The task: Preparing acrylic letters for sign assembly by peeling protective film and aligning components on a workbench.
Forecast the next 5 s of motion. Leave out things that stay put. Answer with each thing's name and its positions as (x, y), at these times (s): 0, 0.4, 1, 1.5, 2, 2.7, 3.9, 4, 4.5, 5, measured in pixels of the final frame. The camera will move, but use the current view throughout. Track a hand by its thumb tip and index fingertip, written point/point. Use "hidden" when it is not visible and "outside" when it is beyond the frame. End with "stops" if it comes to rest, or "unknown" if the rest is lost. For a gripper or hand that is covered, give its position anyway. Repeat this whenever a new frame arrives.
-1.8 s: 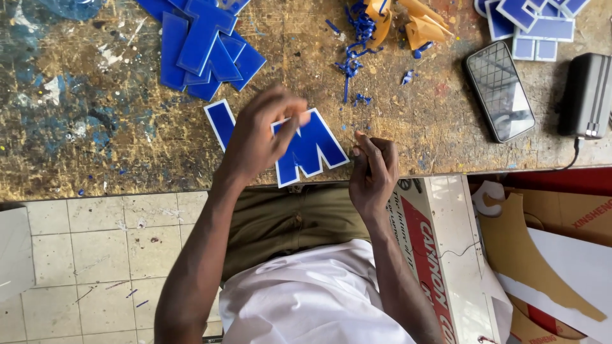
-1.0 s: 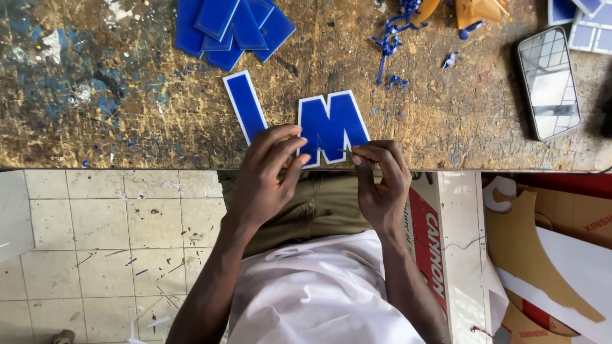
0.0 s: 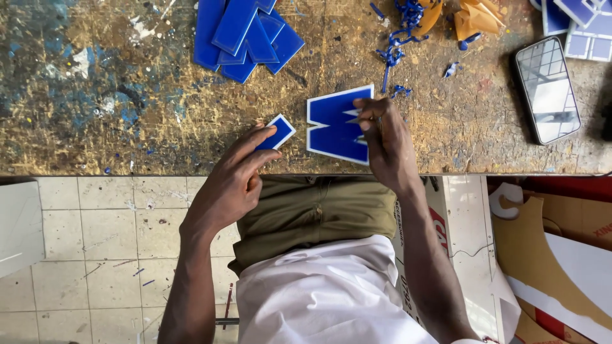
blue and white acrylic letter W: (340, 125) (336, 141) (345, 130) (342, 133) (349, 133) stops
blue and white acrylic letter I: (269, 139) (311, 127) (324, 128) (330, 131) (331, 129) (339, 118) stops
small metal blade: (354, 113) (360, 97) (372, 128) (360, 130) (366, 131) (366, 131) (348, 158) stops
left hand: (250, 174)/(280, 157) (295, 152)/(318, 134) (330, 164)/(334, 136) (323, 166)/(334, 126) (345, 167)/(337, 120) (340, 155)/(338, 104) stops
right hand: (368, 121)/(364, 117) (368, 100)/(365, 101) (380, 132)/(379, 132) (369, 136)/(369, 118) (372, 133)/(370, 128) (371, 135)/(369, 132) (357, 159)/(353, 157) stops

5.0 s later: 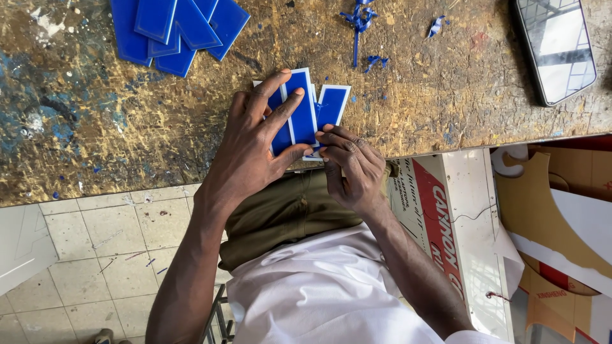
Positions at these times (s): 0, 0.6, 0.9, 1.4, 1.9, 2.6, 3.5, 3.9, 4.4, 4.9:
blue and white acrylic letter I: (301, 108) (291, 113) (283, 112) (281, 104) (268, 99) (252, 94) (250, 95) (255, 98) (257, 103) (261, 112)
small metal blade: (317, 152) (329, 121) (324, 102) (338, 109) (320, 95) (312, 93) (316, 114) (317, 124) (318, 130) (339, 104)
right hand: (329, 153)/(321, 152) (334, 129)/(336, 117) (326, 112)/(329, 103) (339, 121)/(343, 106) (328, 103)/(325, 94) (317, 101)/(315, 94) (320, 123)/(321, 120) (321, 134)/(323, 134) (323, 140)/(320, 135) (343, 118)/(346, 108)

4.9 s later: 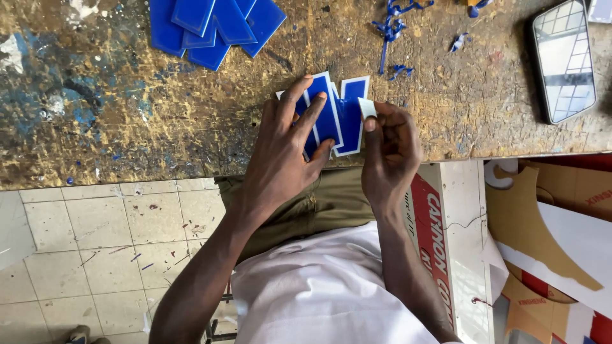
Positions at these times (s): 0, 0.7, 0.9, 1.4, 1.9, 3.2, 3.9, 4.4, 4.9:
blue and white acrylic letter W: (341, 117) (334, 118) (334, 118) (334, 118) (334, 118) (334, 118) (334, 118) (334, 118) (326, 118)
blue and white acrylic letter I: (324, 111) (341, 157) (351, 153) (351, 153) (351, 153) (351, 153) (327, 121) (242, 107) (249, 96)
small metal blade: (367, 108) (366, 108) (366, 108) (366, 109) (367, 107) (378, 107) (363, 108) (390, 111) (396, 104)
left hand: (330, 139)/(323, 94) (341, 100)/(341, 95) (327, 99)/(335, 98) (316, 107)/(335, 105) (323, 109)/(338, 112) (354, 30)/outside (346, 157)/(338, 78) (293, 145)/(279, 104) (321, 161)/(310, 122)
right hand: (371, 122)/(373, 112) (373, 123)/(384, 103) (372, 124)/(385, 104) (374, 123)/(386, 104) (376, 122)/(396, 102) (388, 123)/(393, 103) (372, 122)/(372, 104) (392, 118)/(385, 111) (402, 108)/(403, 106)

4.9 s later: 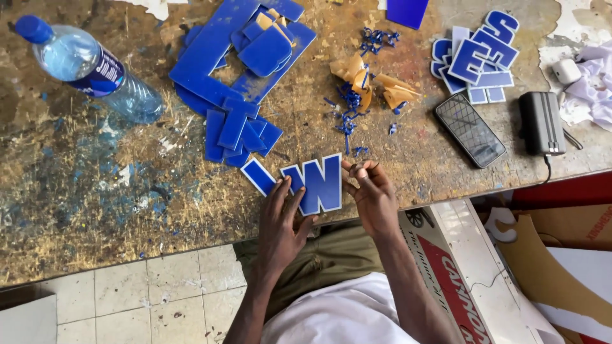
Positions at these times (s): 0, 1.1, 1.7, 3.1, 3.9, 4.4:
blue and white acrylic letter W: (315, 184) (453, 103) (511, 40) (429, 86) (336, 190) (334, 194)
small metal blade: (358, 167) hidden hidden (473, 103) (377, 184) (382, 195)
tan backing paper: hidden hidden hidden (420, 90) (335, 190) (334, 194)
left hand: (315, 214)/(303, 187) (451, 132)/(457, 124) (448, 115)/(451, 104) (404, 75)/(415, 72) (321, 207)/(313, 192) (354, 218)/(364, 198)
right hand: (362, 169)/(362, 168) (481, 153)/(480, 150) (467, 148)/(466, 144) (485, 110)/(482, 98) (384, 192)/(380, 188) (386, 200)/(388, 194)

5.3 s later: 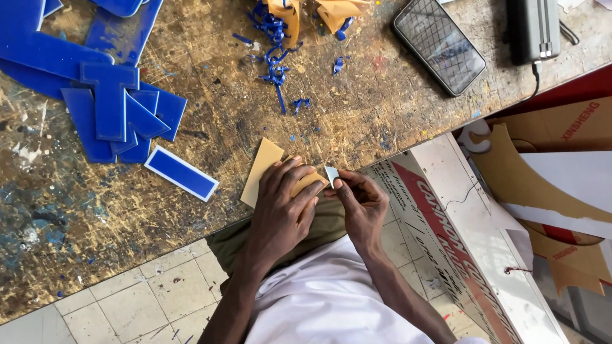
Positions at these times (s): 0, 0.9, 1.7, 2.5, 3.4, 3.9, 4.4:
right hand: (336, 181)/(340, 171) (337, 181)/(339, 172) (335, 181)/(338, 173) (330, 187)/(333, 179) (337, 183)/(339, 176) (335, 185)/(338, 177) (324, 186)/(327, 177)

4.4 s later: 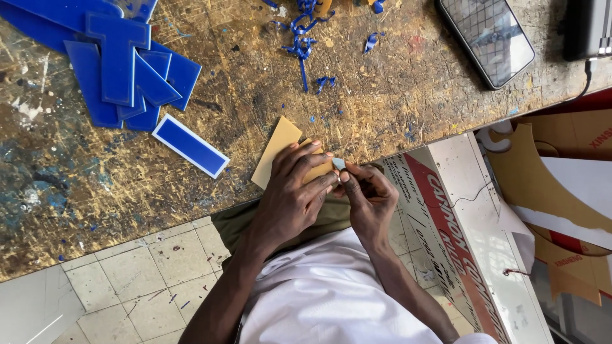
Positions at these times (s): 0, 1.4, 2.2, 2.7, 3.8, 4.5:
small metal blade: (338, 164) (336, 155) (333, 150) (332, 149) (340, 145) (337, 157)
tan backing paper: (294, 161) (293, 157) (270, 162) (140, 161) (269, 125) (229, 166)
left hand: (330, 183)/(341, 176) (298, 158)/(307, 164) (245, 137)/(244, 133) (107, 151)/(128, 141) (262, 125)/(266, 128) (202, 136)/(209, 111)
right hand: (341, 175)/(345, 165) (348, 152)/(345, 150) (342, 152)/(339, 151) (339, 152)/(338, 154) (349, 149)/(346, 148) (352, 154)/(348, 152)

